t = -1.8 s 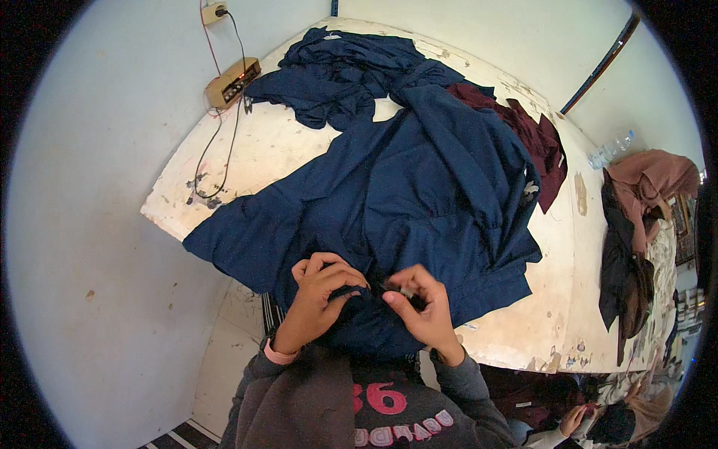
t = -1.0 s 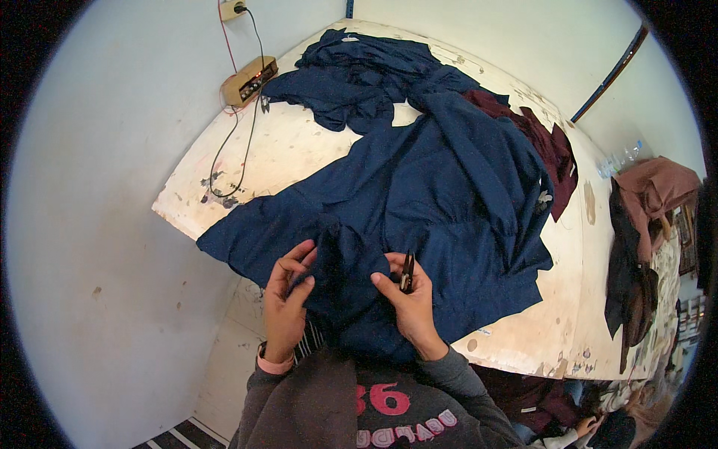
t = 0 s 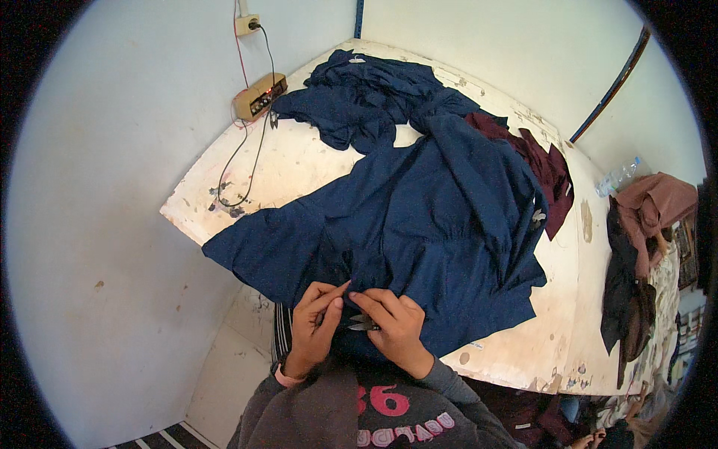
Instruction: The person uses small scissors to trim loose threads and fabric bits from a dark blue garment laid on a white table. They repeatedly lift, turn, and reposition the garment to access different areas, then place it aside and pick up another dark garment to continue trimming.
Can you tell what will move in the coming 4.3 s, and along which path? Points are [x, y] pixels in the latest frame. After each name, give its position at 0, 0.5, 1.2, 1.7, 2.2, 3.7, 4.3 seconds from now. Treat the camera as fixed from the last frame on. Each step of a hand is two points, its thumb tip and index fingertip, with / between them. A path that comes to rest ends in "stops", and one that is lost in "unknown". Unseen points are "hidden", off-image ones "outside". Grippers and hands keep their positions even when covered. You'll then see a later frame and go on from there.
dark blue garment with white flower: [406, 230] [408, 230] [430, 229] [420, 237] [402, 216] [444, 217] [387, 254]
small black thread snips: [365, 323] [363, 324] [357, 328] [472, 278] [556, 235] [438, 253] [454, 281]
left hand: [340, 304]/[344, 282] [346, 312]/[325, 296] [354, 310]/[359, 290] [226, 247]/[195, 234] [240, 267]/[240, 253] [305, 327]/[312, 245] [245, 266]/[246, 251]
right hand: [366, 320]/[356, 293] [368, 322]/[354, 297] [367, 316]/[359, 301] [461, 267]/[469, 253] [532, 222]/[534, 222] [435, 263]/[431, 234] [451, 287]/[446, 254]

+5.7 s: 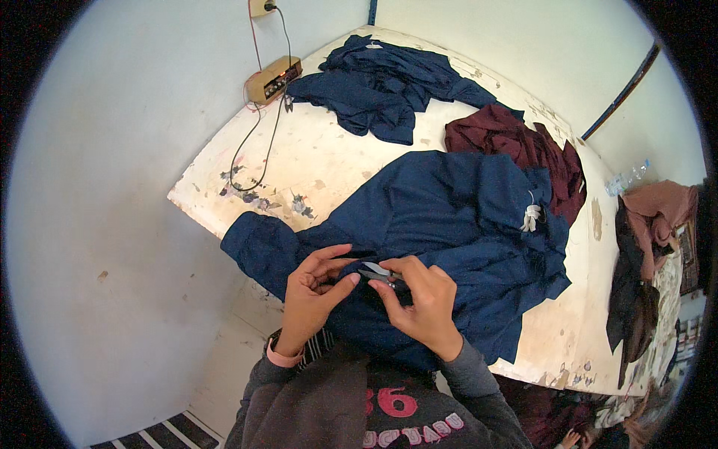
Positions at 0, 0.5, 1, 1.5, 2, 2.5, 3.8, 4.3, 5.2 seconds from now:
dark blue garment with white flower: [421, 241] [424, 243] [432, 245] [430, 246] [432, 247] [434, 247] [437, 245] [433, 246] [430, 248]
small black thread snips: [381, 275] [408, 276] [407, 291] [411, 297] [410, 300] [427, 284] [443, 285] [444, 284] [451, 267]
left hand: [356, 277]/[346, 247] [367, 285]/[357, 264] [376, 317]/[375, 321] [337, 293]/[330, 274] [358, 315]/[362, 309] [360, 282]/[356, 273] [382, 294]/[398, 296] [354, 274]/[352, 252] [386, 307]/[379, 298]
right hand: [378, 282]/[384, 268] [384, 275]/[389, 252] [385, 295]/[385, 297] [389, 296]/[393, 298] [396, 308]/[406, 289] [417, 282]/[423, 275] [421, 281]/[427, 276] [419, 287]/[427, 282] [426, 264]/[435, 262]

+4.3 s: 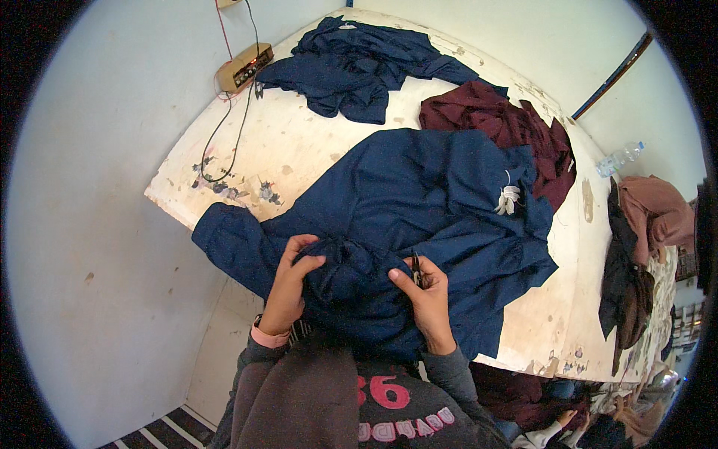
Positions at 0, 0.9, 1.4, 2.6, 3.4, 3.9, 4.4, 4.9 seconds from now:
small black thread snips: [416, 269] [422, 252] [413, 239] hidden [358, 329] [396, 283] [411, 265] [360, 269]
left hand: [320, 260]/[319, 237] [354, 295]/[344, 286] [224, 236]/[226, 230] [344, 297]/[342, 291] [343, 315]/[343, 302] [327, 305]/[326, 291] [320, 302]/[323, 289] [311, 297]/[318, 286]
right hand: [389, 273]/[398, 267] [395, 249]/[405, 246] [395, 232]/[400, 234] [360, 316]/[351, 311] [367, 310]/[355, 302] [358, 289]/[357, 264] [378, 265]/[377, 269] [357, 279]/[360, 259]

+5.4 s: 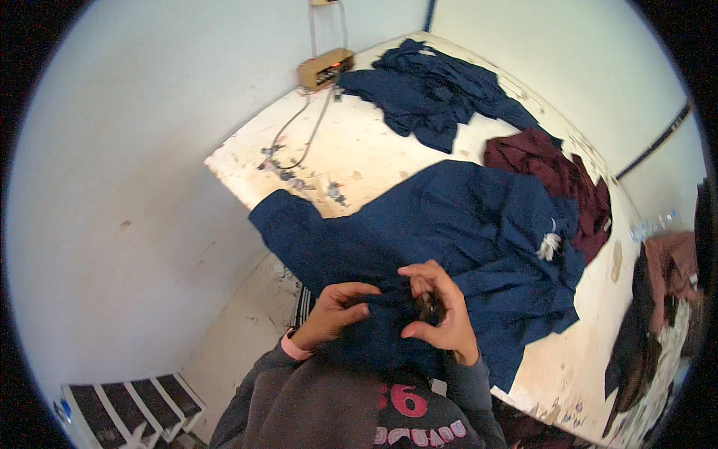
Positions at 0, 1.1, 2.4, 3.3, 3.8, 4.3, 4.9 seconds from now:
dark blue garment with white flower: [440, 253] [429, 261] [443, 204] [439, 207] [424, 202] [406, 217] [431, 218]
small black thread snips: [426, 305] [577, 311] [565, 275] [439, 310] [483, 301] [471, 227] [490, 291]
left hand: [370, 310]/[379, 295] [244, 226]/[247, 223] [270, 144]/[271, 128] [447, 266]/[462, 251] [298, 174]/[346, 171] [326, 228]/[328, 218] [432, 274]/[430, 247]
right hand: [391, 315]/[399, 284] [566, 289]/[573, 281] [546, 261]/[553, 250] [444, 304]/[456, 282] [472, 286]/[483, 278] [454, 222]/[491, 196] [451, 294]/[472, 279]

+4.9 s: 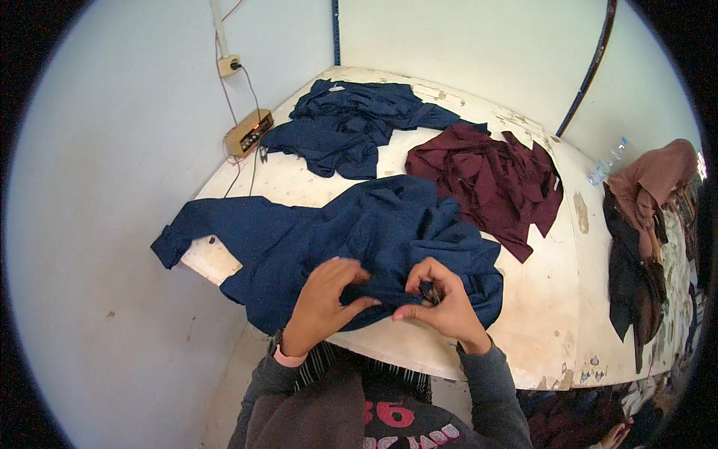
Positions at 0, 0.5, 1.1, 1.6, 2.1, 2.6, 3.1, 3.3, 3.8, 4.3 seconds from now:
dark blue garment with white flower: [353, 247] [356, 281] [351, 299] [355, 297] [342, 287] [340, 292] [316, 285] [315, 285] [328, 287] [310, 286]
small black thread snips: [430, 294] [527, 252] [535, 259] [550, 248] [536, 258] [487, 244] [465, 253] [437, 267] [410, 297] [366, 329]
left hand: [373, 296]/[363, 272] [225, 342]/[203, 306] [257, 242]/[254, 237] [262, 253]/[264, 245] [174, 200]/[188, 196] [243, 225]/[228, 199] [374, 276]/[384, 272] [372, 272]/[386, 270] [295, 218]/[310, 218] [224, 218]/[232, 210]
right hand: [392, 309]/[408, 289] [526, 249]/[529, 225] [512, 271]/[526, 259] [527, 261]/[540, 249] [515, 266]/[520, 260] [452, 247]/[463, 229] [429, 256]/[438, 240] [416, 273]/[423, 255] [400, 307]/[403, 283] [373, 334]/[377, 312]

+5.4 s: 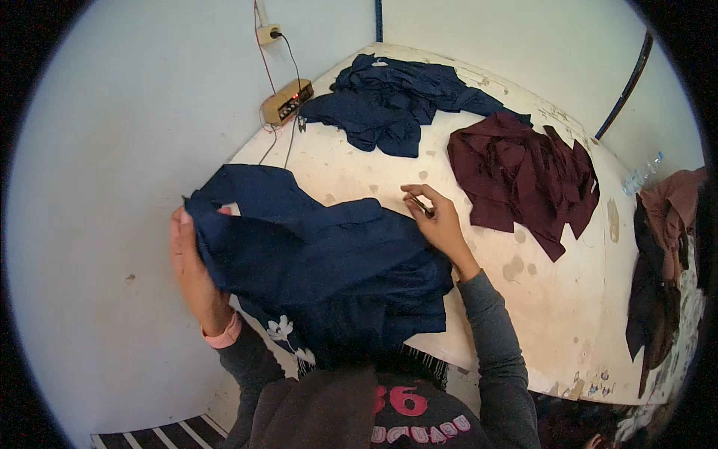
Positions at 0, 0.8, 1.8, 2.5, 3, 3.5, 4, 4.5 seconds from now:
dark blue garment with white flower: [320, 269] [327, 275] [334, 263] [334, 256] [335, 256] [334, 256] [336, 258] [341, 259]
small black thread snips: [422, 205] [400, 217] [386, 257] [403, 237] [408, 234] [412, 259] [436, 264] [417, 268]
left hand: [184, 214]/[200, 204] [195, 261]/[211, 235] [395, 280]/[366, 235] [399, 283]/[364, 238] [392, 270]/[399, 251] [390, 270]/[399, 232] [392, 271]/[390, 226] [402, 283]/[405, 246]
right hand: [401, 207]/[405, 192] [386, 225]/[383, 213] [379, 262]/[384, 249] [391, 242]/[402, 236] [405, 242]/[409, 228] [397, 259]/[413, 254] [416, 262]/[419, 250] [423, 271]/[417, 255]

